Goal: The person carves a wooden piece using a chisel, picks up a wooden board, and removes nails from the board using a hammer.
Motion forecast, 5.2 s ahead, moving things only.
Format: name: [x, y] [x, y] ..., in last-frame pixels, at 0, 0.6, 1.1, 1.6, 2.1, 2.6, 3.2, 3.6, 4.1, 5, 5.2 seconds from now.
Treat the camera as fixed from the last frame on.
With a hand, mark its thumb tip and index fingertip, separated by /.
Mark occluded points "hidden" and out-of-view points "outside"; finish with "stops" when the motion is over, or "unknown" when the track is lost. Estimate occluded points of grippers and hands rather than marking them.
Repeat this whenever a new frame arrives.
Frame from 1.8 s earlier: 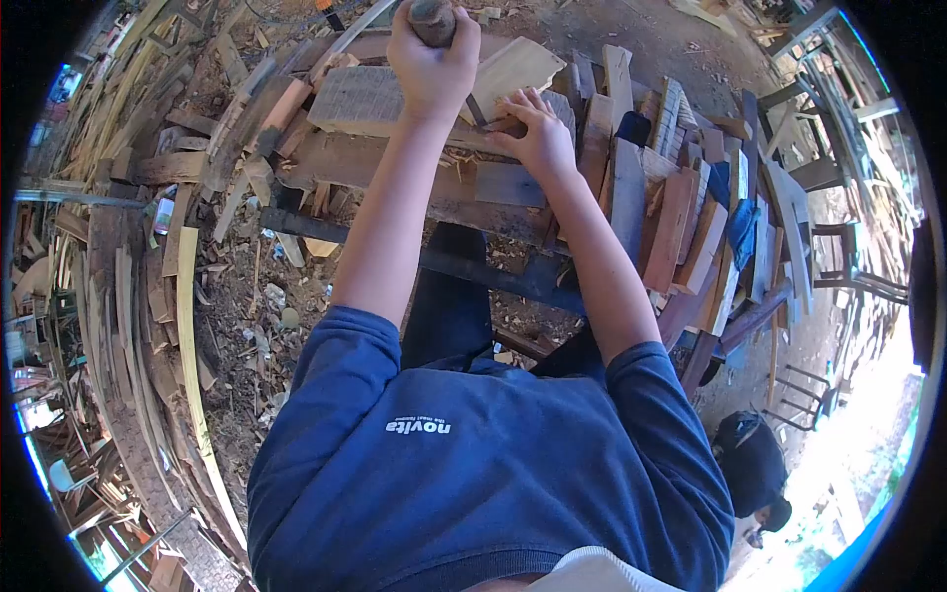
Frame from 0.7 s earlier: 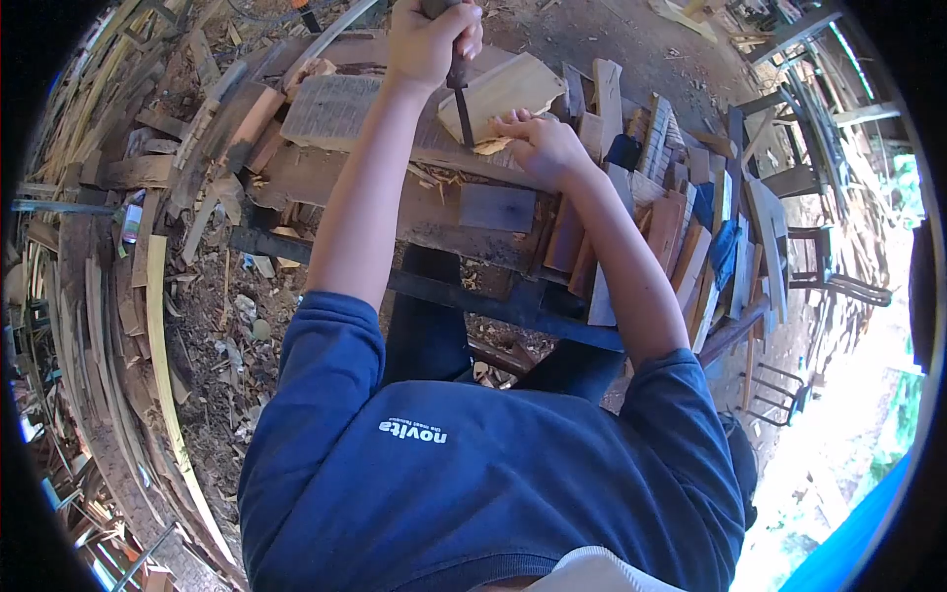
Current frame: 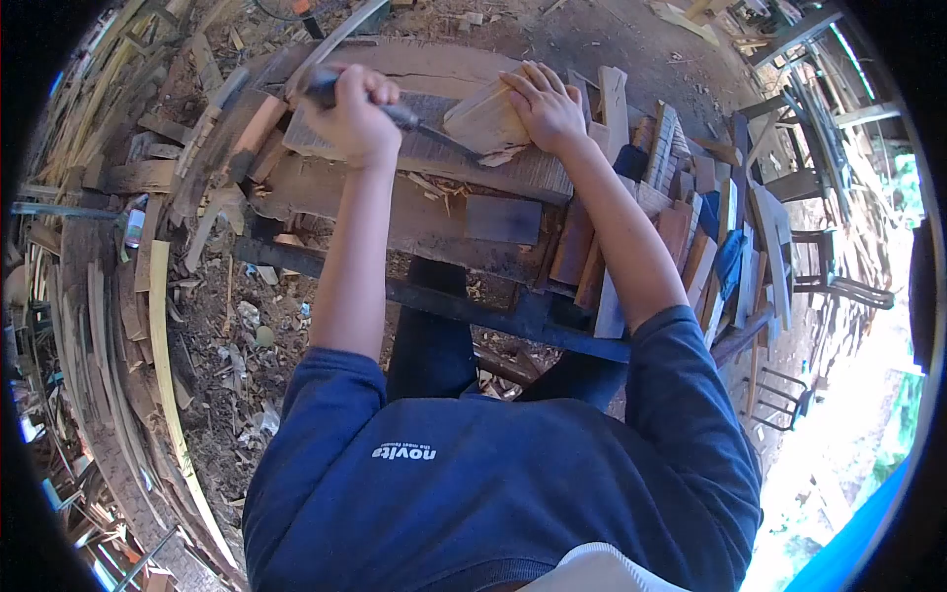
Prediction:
wooden-handled chisel: [397, 115] [459, 52] [391, 113] [464, 74] [484, 78] [468, 133] [458, 126] [453, 115] [453, 113] [417, 155] [415, 156]
pale wooden piece with jagged edge: [493, 115] [513, 138] [495, 117] [493, 113] [498, 116] [523, 112] [522, 112] [523, 114] [523, 114] [514, 164] [482, 174]
left hand: [364, 63]/[357, 66] [491, 41]/[483, 46] [424, 85]/[410, 84] [484, 4]/[475, 12] [516, 14]/[508, 18] [484, 131]/[458, 120] [477, 132]/[446, 134] [477, 127]/[444, 108] [479, 129]/[456, 109] [450, 124]/[442, 136] [447, 130]/[441, 132]
right hand: [513, 94]/[508, 71] [514, 93]/[508, 71] [514, 95]/[509, 74] [513, 94]/[506, 74] [516, 94]/[508, 74] [476, 171]/[522, 122] [479, 171]/[523, 128] [539, 185]/[525, 150] [519, 194]/[519, 177] [542, 179]/[555, 165] [553, 185]/[548, 162]

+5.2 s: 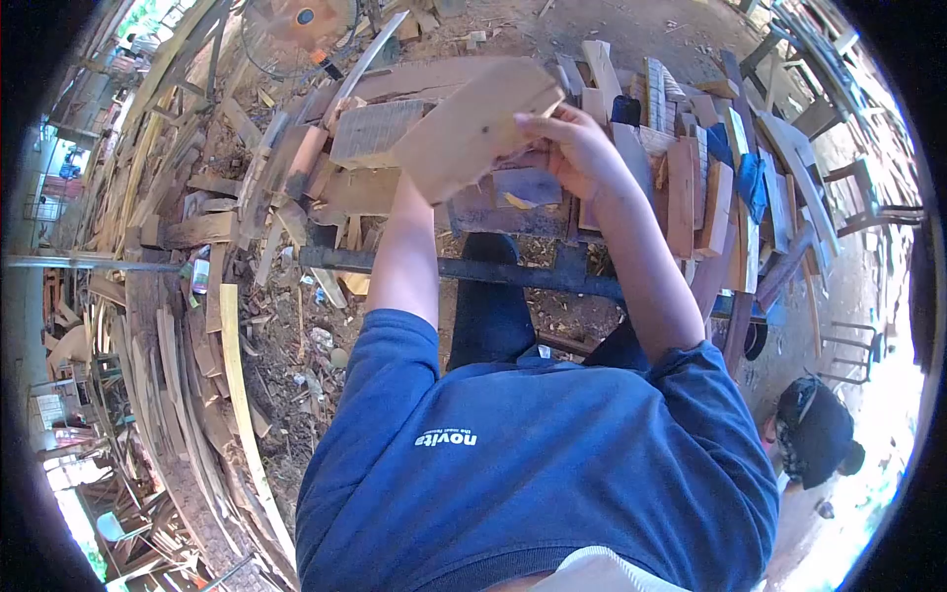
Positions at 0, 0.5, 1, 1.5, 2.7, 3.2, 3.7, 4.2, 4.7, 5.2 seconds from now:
wooden-handled chisel: [436, 141] [426, 139] [445, 185] [443, 162] [411, 158] [375, 222] [397, 226] [414, 217] [463, 243] [596, 246]
pale wooden piece with jagged edge: [476, 127] [473, 163] [469, 142] [518, 104] [454, 127] [418, 176] [442, 207] [453, 217] stops
dark wooden board with nails: [633, 166] [633, 166] [633, 166] [633, 166] [646, 209] [653, 213] [562, 139] [527, 124] [531, 136] [539, 134]
left hand: [456, 116]/[454, 121] [456, 106]/[455, 115] [450, 122]/[454, 131] [455, 116]/[453, 118] [418, 157]/[404, 147] [378, 214]/[370, 211] [403, 232]/[397, 213] [449, 202]/[423, 207] [410, 195]/[419, 197] [520, 203]/[523, 155]
right hand: [521, 112]/[519, 103] [521, 207]/[503, 167] [503, 162]/[498, 143] [535, 139]/[522, 150] [634, 269]/[668, 252] [653, 277]/[640, 254] [565, 187]/[560, 164] [528, 163]/[525, 145] [516, 208]/[500, 212] [592, 292]/[582, 291]

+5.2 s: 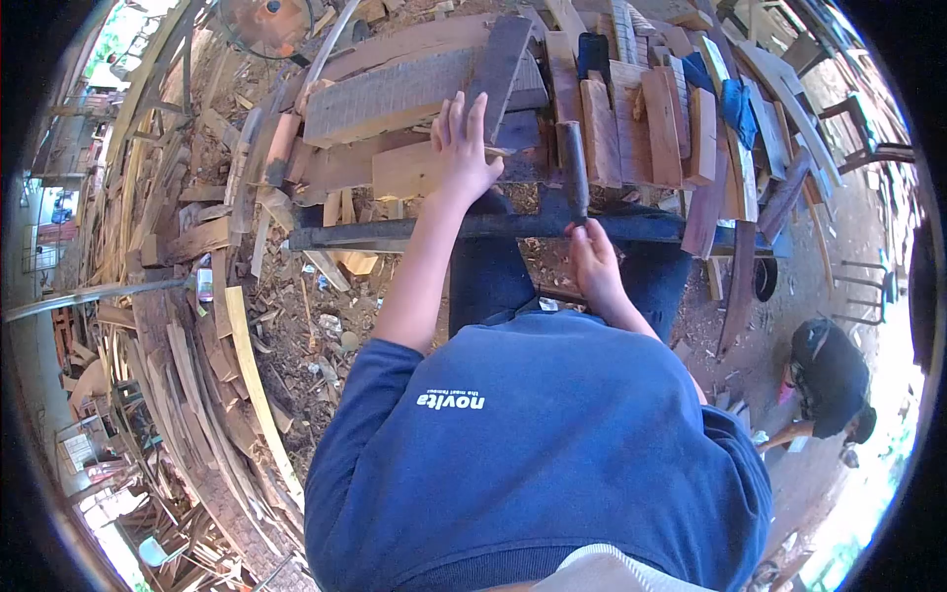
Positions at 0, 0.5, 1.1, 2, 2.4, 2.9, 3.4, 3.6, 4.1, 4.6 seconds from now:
wooden-handled chisel: [576, 181] [563, 140] [439, 60] [434, 69] [456, 70] [511, 169] [544, 260] [539, 256] [592, 207] [619, 133]
dark wooden board with nails: [499, 77] [452, 71] [448, 75] [451, 71] [451, 74] [453, 70] [434, 105] [446, 122] [466, 125] [519, 184]
left hand: [490, 146]/[482, 97] [418, 115]/[409, 109] [410, 113]/[393, 110] [409, 114]/[393, 109] [411, 114]/[395, 110] [413, 112]/[396, 111] [373, 132]/[383, 132] [370, 154]/[383, 152] [415, 190]/[431, 174] [500, 233]/[502, 225]
right hand: [578, 228]/[568, 229] [583, 189]/[580, 188] [446, 99]/[462, 109] [446, 91]/[458, 96] [487, 99]/[496, 105] [527, 207]/[541, 235] [569, 279]/[572, 301] [567, 272]/[568, 294] [602, 252]/[595, 270] [636, 186]/[655, 173]

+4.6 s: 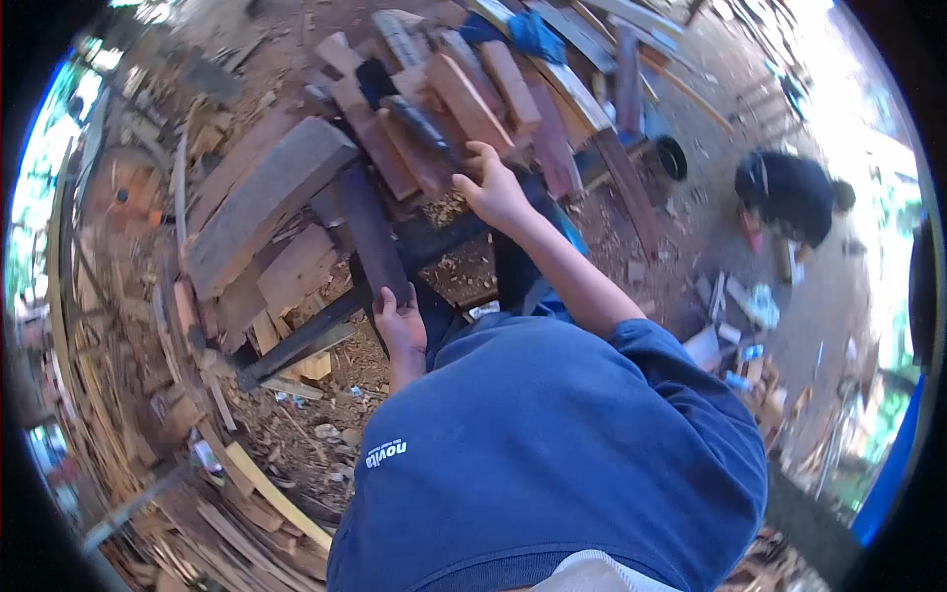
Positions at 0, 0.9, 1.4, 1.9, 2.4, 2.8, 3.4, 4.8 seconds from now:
left hand: [380, 288]/[380, 279] [388, 277]/[391, 270] [388, 277]/[389, 268] [386, 281]/[381, 276] [377, 311]/[375, 308] stops
right hand: [459, 177]/[473, 152] [605, 313]/[603, 314] [852, 233]/[798, 166] unknown

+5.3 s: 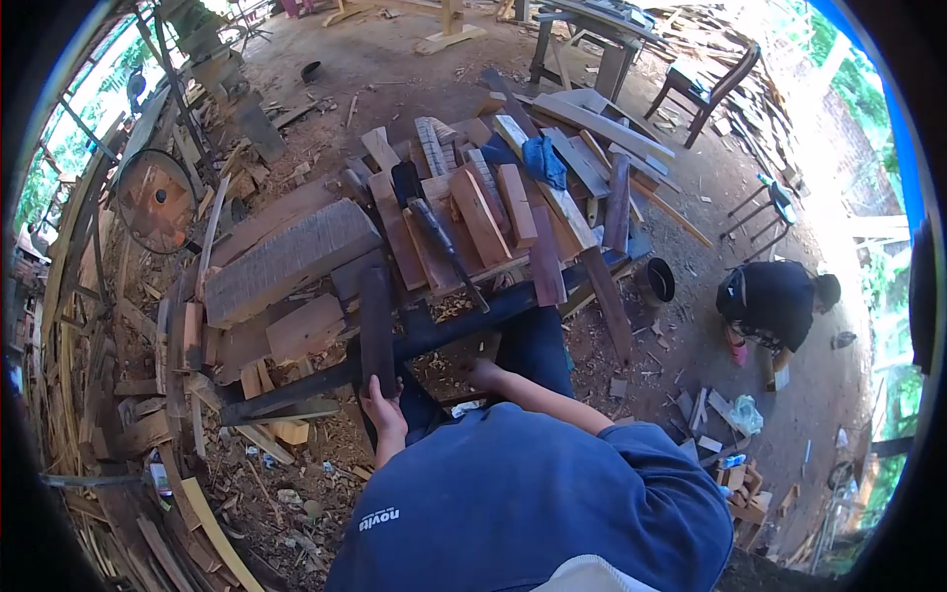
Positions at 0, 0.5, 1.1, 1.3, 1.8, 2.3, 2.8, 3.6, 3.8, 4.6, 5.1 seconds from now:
wooden-handled chisel: [445, 249] [445, 249] [445, 249] [445, 249] [445, 249] [445, 249] [445, 249] [390, 244] [342, 220] [303, 177] [314, 206]
dark wooden board with nails: [377, 329] [375, 331] [376, 332] [373, 331] [345, 332] [299, 298] [294, 293] [295, 258] [296, 255] [309, 250] [308, 236]
left hand: [370, 376]/[371, 373] [371, 378]/[370, 375] [372, 381]/[372, 376] [376, 381]/[374, 373] [352, 386]/[347, 377] [308, 347]/[300, 346] [294, 341]/[286, 337] [283, 299]/[266, 301] [287, 295]/[267, 295] [287, 291]/[275, 286] [299, 273]/[286, 277]
right hand: [455, 376]/[458, 370] [454, 385]/[452, 377] [456, 384]/[457, 377] [455, 381]/[456, 375] [441, 391]/[432, 379] [421, 511]/[410, 478] [523, 374]/[538, 386] [406, 288]/[400, 280] [352, 279]/[346, 276] [292, 228]/[294, 228] [325, 235]/[333, 230]

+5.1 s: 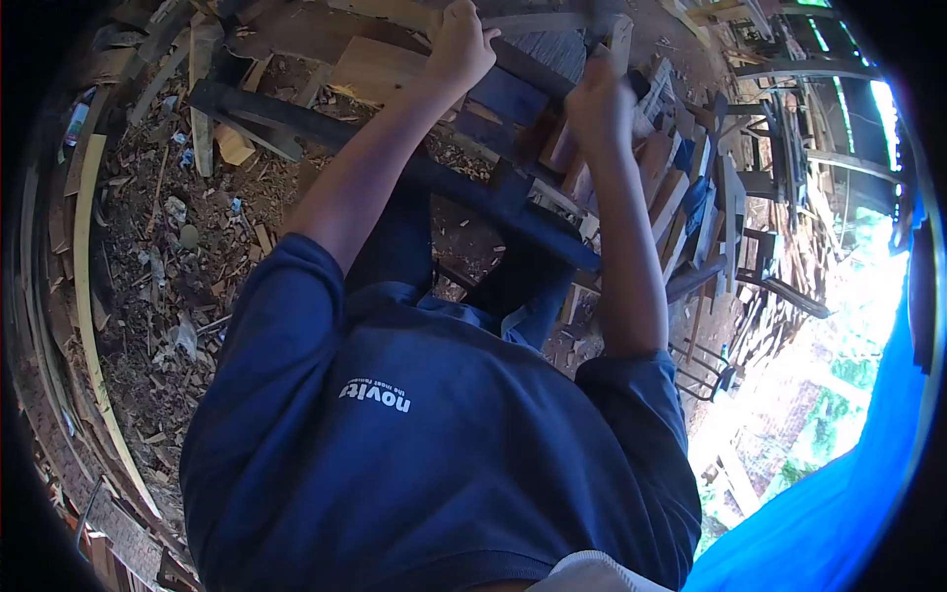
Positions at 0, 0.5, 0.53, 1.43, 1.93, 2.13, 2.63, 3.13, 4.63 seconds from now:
wooden-handled chisel: [599, 22] [567, 23] [572, 19] outside [564, 17] [604, 42] [611, 165] [598, 160] [605, 138]
dark wooden board with nails: [540, 22] [542, 18] [542, 16] [553, 26] [547, 17] [554, 20] [582, 33] stops
left hand: [480, 32]/[465, 21] [492, 26]/[477, 13] [491, 27]/[477, 14] [491, 26]/[479, 7] [494, 29]/[478, 12] [497, 28]/[480, 8] [538, 32]/[556, 8] [520, 26]/[551, 16] [519, 23]/[545, 11]
right hand: [594, 59]/[596, 63] [578, 69]/[580, 73] [585, 62]/[587, 65] [611, 49]/[610, 43] [581, 61]/[582, 63] [605, 95]/[599, 104] [601, 207]/[591, 213] [600, 208]/[591, 208] [507, 392]/[494, 387]

